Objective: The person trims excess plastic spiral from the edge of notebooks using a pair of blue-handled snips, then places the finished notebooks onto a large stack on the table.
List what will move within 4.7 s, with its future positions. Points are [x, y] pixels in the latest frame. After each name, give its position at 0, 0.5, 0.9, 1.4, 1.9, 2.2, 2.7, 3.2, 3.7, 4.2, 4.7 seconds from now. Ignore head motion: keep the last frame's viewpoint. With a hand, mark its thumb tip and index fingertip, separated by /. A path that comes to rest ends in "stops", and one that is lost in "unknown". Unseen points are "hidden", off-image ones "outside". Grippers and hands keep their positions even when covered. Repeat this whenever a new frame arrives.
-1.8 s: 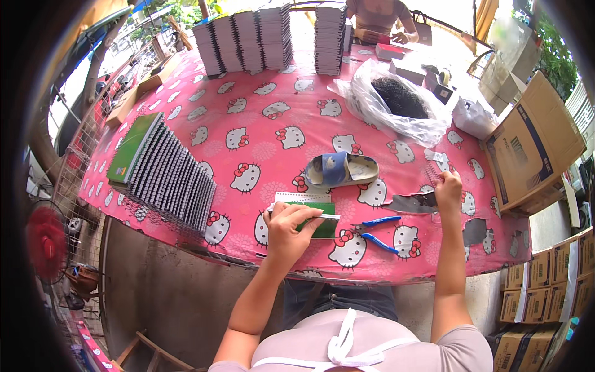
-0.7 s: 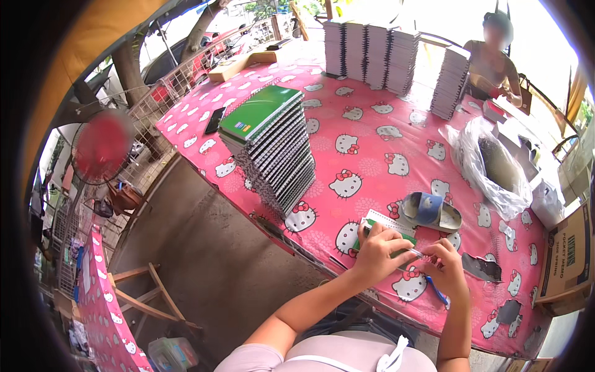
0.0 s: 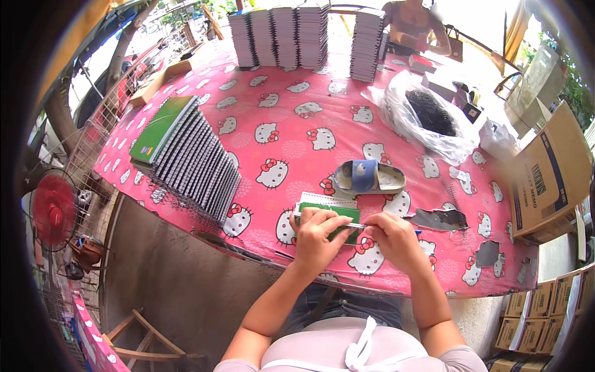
blue slide sandal: [369, 178] [369, 178] [433, 206] [368, 205] [375, 189] [342, 194] [387, 188] stops
blue-handled snips: [392, 246] [392, 246] [392, 246] [392, 246] [392, 246] [392, 246] [392, 247] [393, 247] [357, 253] [349, 259] [402, 247]
green pocket notebook: [333, 223] [330, 226] [338, 222] [339, 223] [333, 217] [329, 218] [330, 217] [341, 204] [331, 215] [332, 216] [310, 234]
black spiral coil: [364, 227] [365, 233] [371, 233] [364, 233] [349, 219] [346, 222] [330, 207] [350, 203] [342, 218] [344, 217] [291, 193]
left hand: [346, 230]/[347, 219] [347, 235]/[345, 223] [349, 234]/[343, 222] [347, 232]/[343, 210] [315, 216]/[308, 197] [308, 218]/[307, 204] [323, 214]/[322, 202] [340, 225]/[330, 219] [331, 240]/[330, 231] [324, 238]/[328, 234] [304, 231]/[303, 217]
right hand: [363, 233]/[370, 218] [372, 205]/[380, 191] [391, 215]/[392, 197] [382, 215]/[380, 196] [364, 209]/[363, 187] [360, 199]/[360, 179] [349, 228]/[350, 202] [391, 255]/[400, 231] [357, 265]/[363, 239] [361, 258]/[352, 258] [321, 238]/[293, 207]

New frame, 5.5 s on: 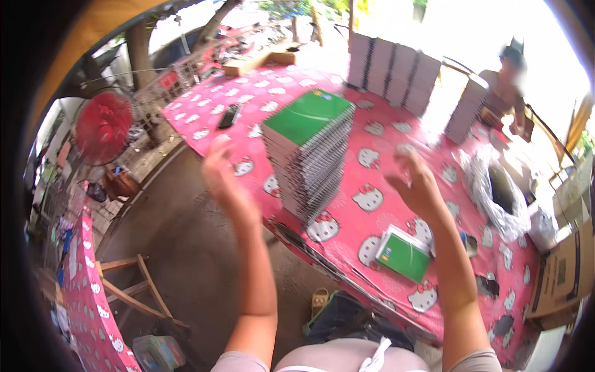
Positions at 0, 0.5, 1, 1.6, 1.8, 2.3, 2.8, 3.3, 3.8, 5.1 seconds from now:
blue slide sandal: [463, 244] [463, 244] [463, 244] [463, 244] [463, 244] [463, 244] [463, 244] [463, 244] [463, 244] [441, 240]
green pocket notebook: [405, 257] [401, 248] [408, 252] [417, 250] [416, 250] [414, 250] [412, 251] [407, 250] stops
black spiral coil: hidden hidden hidden hidden [492, 263] [448, 275] [440, 265] [419, 257] [412, 260] [424, 265]
left hand: [213, 165]/[220, 148] [384, 243]/[375, 215] [387, 251]/[395, 229] [410, 254]/[411, 248] [408, 256]/[409, 249] [413, 258]/[412, 249] [414, 259]/[413, 251] [408, 260]/[412, 250] [407, 263]/[411, 253] [393, 249]/[395, 232]
right hand: [386, 183]/[394, 159] [410, 256]/[417, 237] [409, 257]/[420, 249] [473, 258]/[481, 253] [491, 269]/[497, 268] [444, 273]/[447, 259] [434, 266]/[437, 260] [422, 263]/[429, 254] [425, 256]/[429, 255] [432, 251]/[437, 235]

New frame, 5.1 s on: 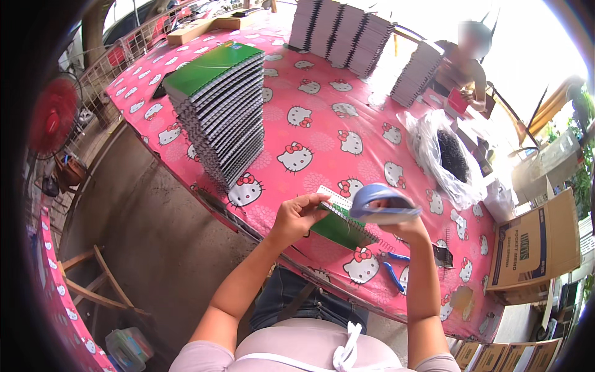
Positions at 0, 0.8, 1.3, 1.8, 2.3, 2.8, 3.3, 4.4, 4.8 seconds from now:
blue slide sandal: [383, 205] [408, 209] stops
blue-handled snips: [392, 266] [380, 262] [372, 255] [375, 258] [406, 251] [423, 255] stops
green pocket notebook: [342, 219] [339, 212] [339, 216] [343, 220] [329, 143] [222, 64] stops
green pocket notebook: [337, 231] [337, 231] [337, 231] [337, 231] [337, 231] [338, 219] [340, 223] [356, 235] [351, 238]
black spiral coil: [364, 232] [354, 217] [349, 224] [353, 228] [342, 103] [236, 71] stops
black spiral coil: hidden hidden hidden hidden hidden hidden hidden [449, 235] [378, 245]
left hand: [327, 213]/[329, 194] [341, 238]/[344, 229] [342, 242]/[341, 233] [348, 242]/[342, 236] [281, 125]/[269, 138] [182, 53]/[181, 56] [280, 196]/[246, 137] [353, 237]/[355, 232] [354, 243]/[355, 235]
right hand: [374, 216]/[379, 199] [374, 273]/[385, 254] [359, 267]/[373, 246] [358, 269]/[371, 250] [387, 259]/[397, 246] [342, 225]/[352, 191] [342, 231]/[351, 203] [447, 239]/[450, 233] [377, 251]/[381, 238]

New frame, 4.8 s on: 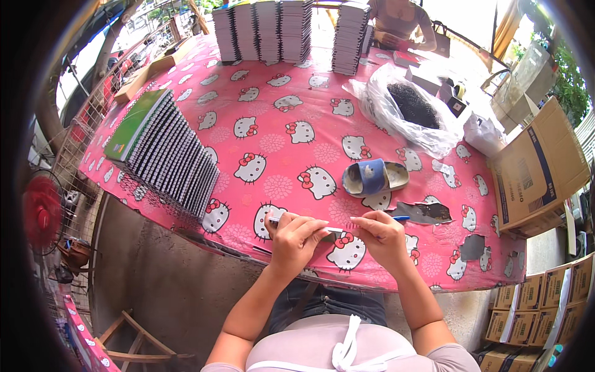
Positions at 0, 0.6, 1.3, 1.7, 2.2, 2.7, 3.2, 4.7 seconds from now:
blue slide sandal: [375, 178] [375, 178] [375, 178] [377, 176] [399, 220] [344, 201] [345, 192] [383, 179]
green pocket notebook: [314, 230] [312, 229] [309, 228] [320, 232] [318, 232] [314, 227] [319, 220] [313, 247]
black spiral coil: [353, 226] [343, 230] [338, 229] [346, 237] [344, 238] [340, 226] [336, 222] [330, 212]
left hand: [327, 232]/[325, 223] [326, 232]/[327, 219] [323, 233]/[329, 215] [331, 239]/[331, 222] [331, 239]/[328, 214] [301, 225]/[297, 208] [299, 210]/[298, 193] [297, 216]/[304, 200]
right hand: [355, 231]/[352, 218] [350, 235]/[349, 219] [335, 231]/[345, 227] [390, 192]/[397, 171] [366, 228]/[365, 209] [349, 218]/[350, 197] [345, 205]/[339, 188] [312, 223]/[310, 210]

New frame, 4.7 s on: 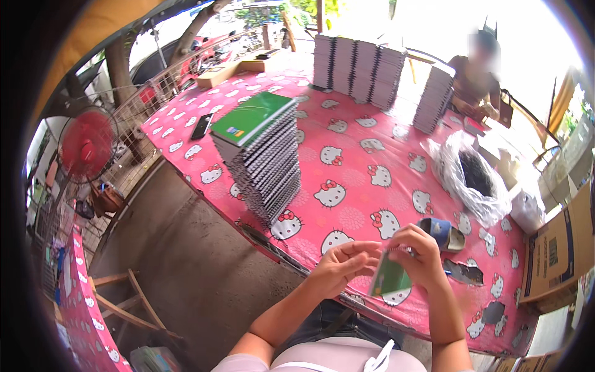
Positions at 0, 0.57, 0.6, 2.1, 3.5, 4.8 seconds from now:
blue-handled snips: [433, 274] [433, 274] [433, 274] [433, 274] [433, 274] [454, 271]
green pocket notebook: [390, 272] [339, 281] [339, 280] [253, 114] [289, 113] [388, 115]
black spiral coil: [402, 249] [356, 260] [358, 260] [272, 126] [301, 125] [408, 129]
tall stack of green spiral notebooks: [262, 158] [262, 158] [262, 158] [262, 158] [295, 153] [397, 169]
left hand: [371, 246]/[379, 235] [355, 259]/[351, 257] [354, 260]/[350, 258] [192, 107]/[223, 118] [289, 185]/[296, 177] [385, 156]/[371, 136]
right hand: [384, 255]/[386, 244] [368, 260]/[369, 262] [367, 261]/[368, 264] [283, 92]/[288, 95] [319, 185]/[334, 193] [426, 278]/[437, 261]

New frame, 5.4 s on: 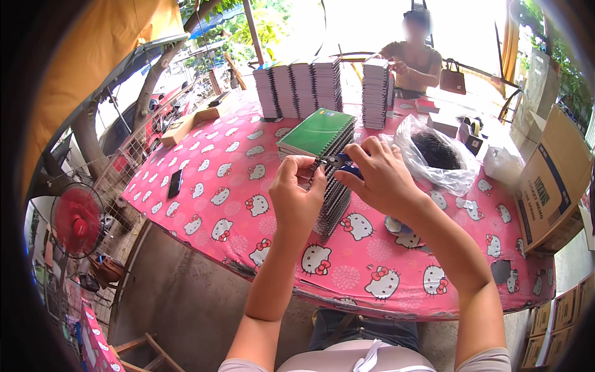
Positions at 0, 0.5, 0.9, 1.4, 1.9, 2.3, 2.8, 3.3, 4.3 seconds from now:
blue-handled snips: [342, 164] [345, 164] [347, 169] [344, 168] [349, 172] [348, 175] [351, 180] [351, 182] [342, 190]
left hand: [321, 167]/[312, 163] [318, 168]/[312, 163] [315, 166]/[304, 167] [315, 167]/[306, 167] [319, 171]/[303, 165] [315, 174]/[303, 172] [308, 171]/[298, 168] [315, 178]/[305, 171] [315, 187]/[304, 180]
right hand: [340, 176]/[352, 152] [341, 177]/[369, 160] [342, 183]/[370, 163] [338, 182]/[368, 165] [340, 187]/[367, 167] [338, 188]/[366, 168] [341, 193]/[369, 178] [341, 192]/[369, 175] [335, 202]/[362, 194]

